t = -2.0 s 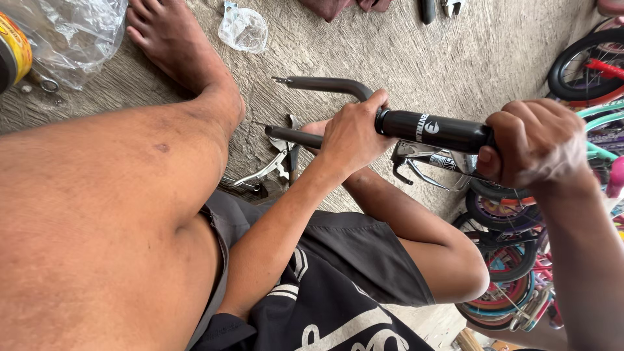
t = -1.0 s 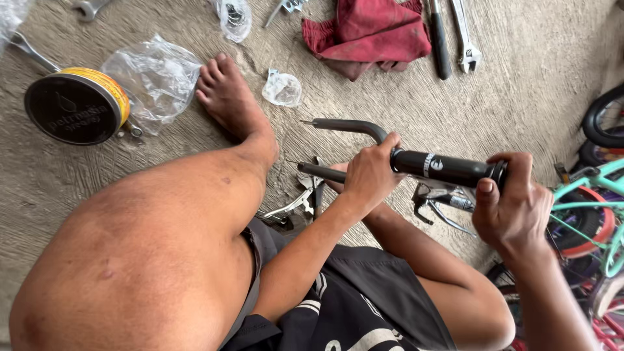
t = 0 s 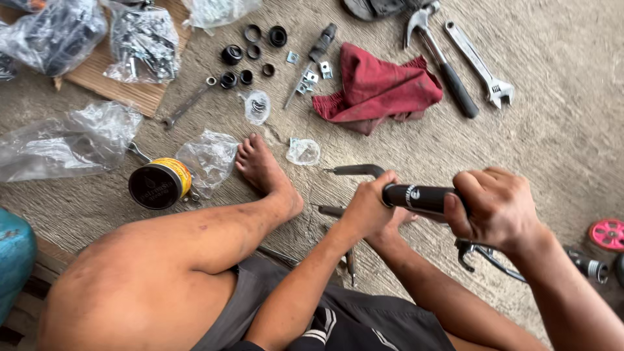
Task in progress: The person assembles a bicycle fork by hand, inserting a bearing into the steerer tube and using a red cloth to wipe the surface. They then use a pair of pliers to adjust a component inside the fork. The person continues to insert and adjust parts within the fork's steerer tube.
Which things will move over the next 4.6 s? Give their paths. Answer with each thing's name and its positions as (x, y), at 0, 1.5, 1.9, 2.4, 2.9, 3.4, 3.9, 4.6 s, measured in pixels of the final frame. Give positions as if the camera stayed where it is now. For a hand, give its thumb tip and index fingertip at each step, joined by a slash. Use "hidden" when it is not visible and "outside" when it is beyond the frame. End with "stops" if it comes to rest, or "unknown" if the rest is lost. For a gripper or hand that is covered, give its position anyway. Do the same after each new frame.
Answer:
black Centrum bicycle frame: (424, 200) (481, 233) (461, 225) (433, 234) (405, 245) (477, 233) (454, 231) (439, 238)
dark bicycle fork: (366, 172) (412, 164) (400, 170) (386, 188) (381, 191) (414, 152) (400, 170) (361, 168)
left hand: (398, 195)/(397, 188) (435, 205)/(442, 196) (425, 206)/(425, 197) (392, 235)/(409, 219) (381, 245)/(396, 230) (455, 191)/(440, 186) (433, 204)/(423, 201) (384, 203)/(380, 194)
right hand: (449, 192)/(469, 200) (536, 248)/(533, 239) (503, 238)/(520, 235) (477, 257)/(488, 241) (453, 252)/(440, 243) (500, 280)/(525, 240) (490, 250)/(508, 246) (406, 115)/(413, 82)

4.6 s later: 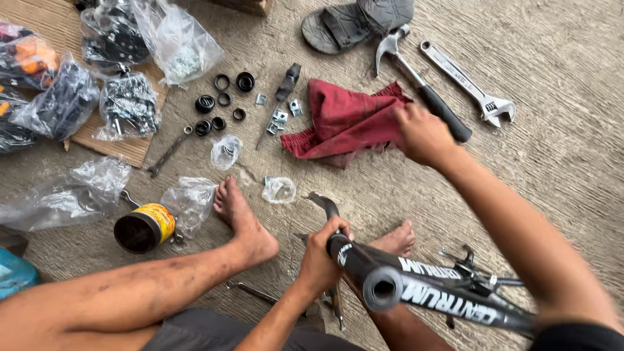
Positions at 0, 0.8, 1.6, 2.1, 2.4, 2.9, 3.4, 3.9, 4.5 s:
black Centrum bicycle frame: (414, 286) (358, 218) (395, 209) (361, 217) (364, 219) (368, 222) (374, 224) (379, 226) hidden
dark bicycle fork: (329, 208) (334, 187) (339, 182) (333, 186) (336, 186) (340, 186) (343, 184) (346, 182) (305, 219)
red cloth: (349, 122) (407, 254) (389, 181) (380, 201) (374, 201) (410, 209) (371, 221) (413, 218) (373, 220)
left hand: (355, 245)/(348, 235) (363, 219)/(359, 205) (383, 212)/(381, 182) (368, 222)/(372, 200) (359, 221)/(365, 213) (375, 227)/(377, 205) (353, 267)/(355, 258) (392, 229)/(380, 204) (360, 235)/(363, 227)
right hand: (392, 142)/(395, 108) (426, 305)/(410, 271) (418, 197)/(441, 195) (384, 237)/(397, 216) (385, 258)/(384, 228) (396, 253)/(426, 236) (395, 273)/(385, 257) (406, 249)/(436, 241) (408, 278)/(393, 255)

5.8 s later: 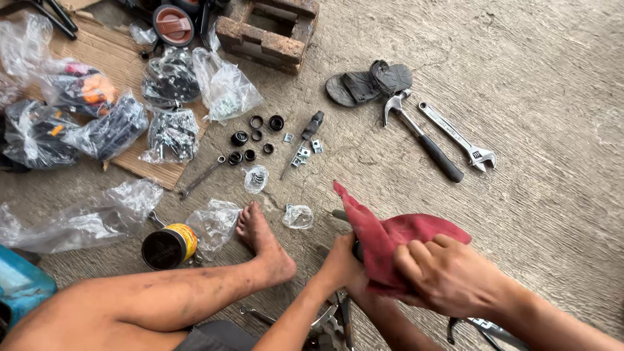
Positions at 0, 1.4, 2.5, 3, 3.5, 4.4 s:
black Centrum bicycle frame: (492, 330) (468, 315) (467, 301) (465, 298) stops
dark bicycle fork: (340, 216) (325, 253) stops
red cloth: (395, 242) (386, 224) (382, 219) (383, 214) (381, 214) (376, 216)
left hand: (378, 257)/(372, 240) (382, 246)/(379, 228) (378, 240)/(378, 231) (376, 236)/(379, 224) (379, 231)/(383, 214) (385, 232)/(384, 219)
right hand: (399, 298)/(405, 258) (405, 284)/(406, 222) (408, 279)/(391, 242) (409, 272)/(400, 227) (432, 273)/(440, 220) (426, 268)/(430, 231)

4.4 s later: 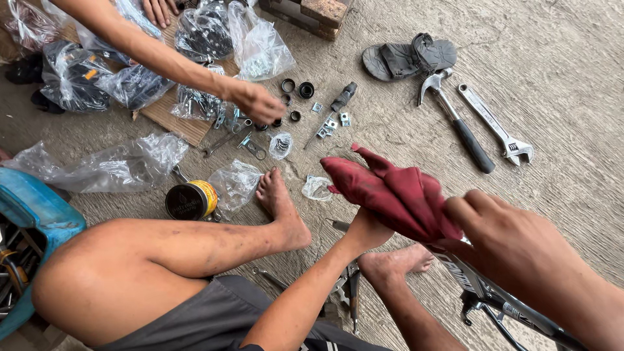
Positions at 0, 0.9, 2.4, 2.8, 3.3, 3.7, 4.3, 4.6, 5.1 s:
black Centrum bicycle frame: (478, 285) (458, 263) (461, 254) (469, 267) (442, 257) (447, 278) (459, 284) stops
dark bicycle fork: (341, 226) (373, 192) (376, 193) (369, 192) (367, 192) (369, 195) stops
red cloth: (398, 197) (334, 156) stops
black headset ring: hidden (450, 234) (460, 230) (539, 275) (526, 334) (530, 343) outside (515, 340) outside
left hand: (405, 214)/(405, 201) (398, 219)/(401, 208) (401, 220)/(404, 210) (395, 219)/(399, 206) (384, 220)/(389, 207) (385, 231)/(389, 216) (388, 230)/(389, 214) (387, 230)/(388, 214) (393, 232)/(396, 213)
right hand: (448, 252)/(456, 216) (444, 266)/(428, 216) (454, 256)/(467, 214) (563, 286)/(531, 236) outside/(513, 288) outside/(516, 293) outside/(504, 308) outside/(507, 290) (576, 347)/(551, 339)

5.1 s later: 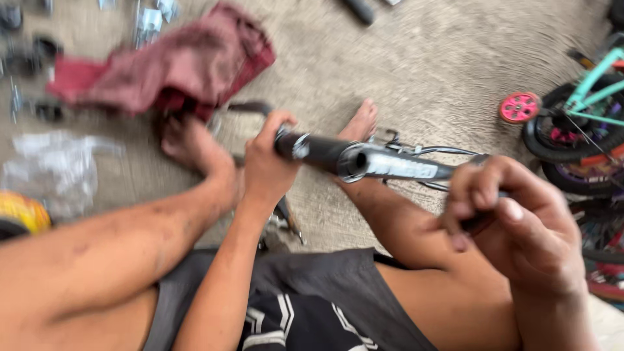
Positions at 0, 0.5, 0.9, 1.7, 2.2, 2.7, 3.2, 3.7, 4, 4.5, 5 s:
black Centrum bicycle frame: (380, 164) (364, 159) (367, 158) (374, 173) (376, 173) (374, 173) (376, 171) (373, 169) (366, 169) (364, 177) (357, 181)
dark bicycle fork: (255, 108) (268, 109) (268, 107) (273, 112) (275, 112) (273, 111) (275, 112) (273, 111) (271, 111) (255, 118) (246, 126)
black headset ring: (480, 216) (446, 188) (450, 171) (451, 181) (459, 183) hidden hidden hidden hidden hidden hidden
left hand: (298, 141)/(292, 120) (315, 135)/(300, 120) (323, 124)/(305, 119) (324, 135)/(305, 119) (320, 136)/(308, 120) (324, 137)/(308, 119) (333, 139)/(309, 120) (315, 132)/(308, 119) (310, 132)/(305, 121) (294, 146)/(287, 133) (277, 157)/(272, 142)
right hand: (511, 201)/(484, 200) (412, 177)/(424, 149) (418, 182)/(446, 156) (424, 191)/(441, 151) (429, 199)/(449, 156) (429, 200)/(441, 168) (445, 165)/(427, 149) (493, 175)/(461, 151) (454, 177)/(442, 159) (408, 202)/(394, 171) (383, 215)/(367, 178)

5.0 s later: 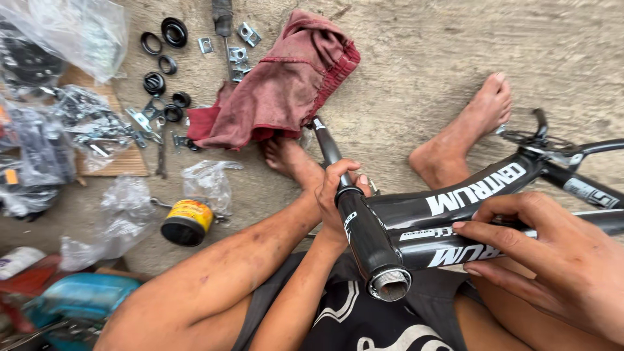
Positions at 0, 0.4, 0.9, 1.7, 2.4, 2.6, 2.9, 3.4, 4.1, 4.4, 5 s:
black Centrum bicycle frame: (449, 219) (436, 229) (433, 210) (428, 218) (435, 221) (434, 224) (436, 205) (448, 213) (442, 153) (452, 143) (439, 153)
dark bicycle fork: (329, 148) (326, 149) (332, 160) (337, 160) (351, 162) (356, 164) (345, 166) (319, 170) (370, 107) (361, 104) (352, 112)
left hand: (362, 175)/(355, 164) (358, 180)/(347, 161) (343, 269)/(332, 219) (356, 264)/(342, 246) (346, 270)/(285, 213) (385, 269)/(331, 219) (390, 228)/(357, 199) (436, 222)/(398, 176) (354, 123)/(352, 88) (396, 106)/(368, 68) (383, 117)/(399, 109)
right hand: (476, 270)/(459, 224) (466, 268)/(452, 223) (460, 246)/(461, 197) (440, 240)/(448, 186) (432, 247)/(443, 187) (436, 245)/(451, 189) (448, 220)/(467, 165) (521, 235)/(506, 195) (459, 188)/(491, 163) (469, 194)/(491, 158) (444, 203)/(471, 168)

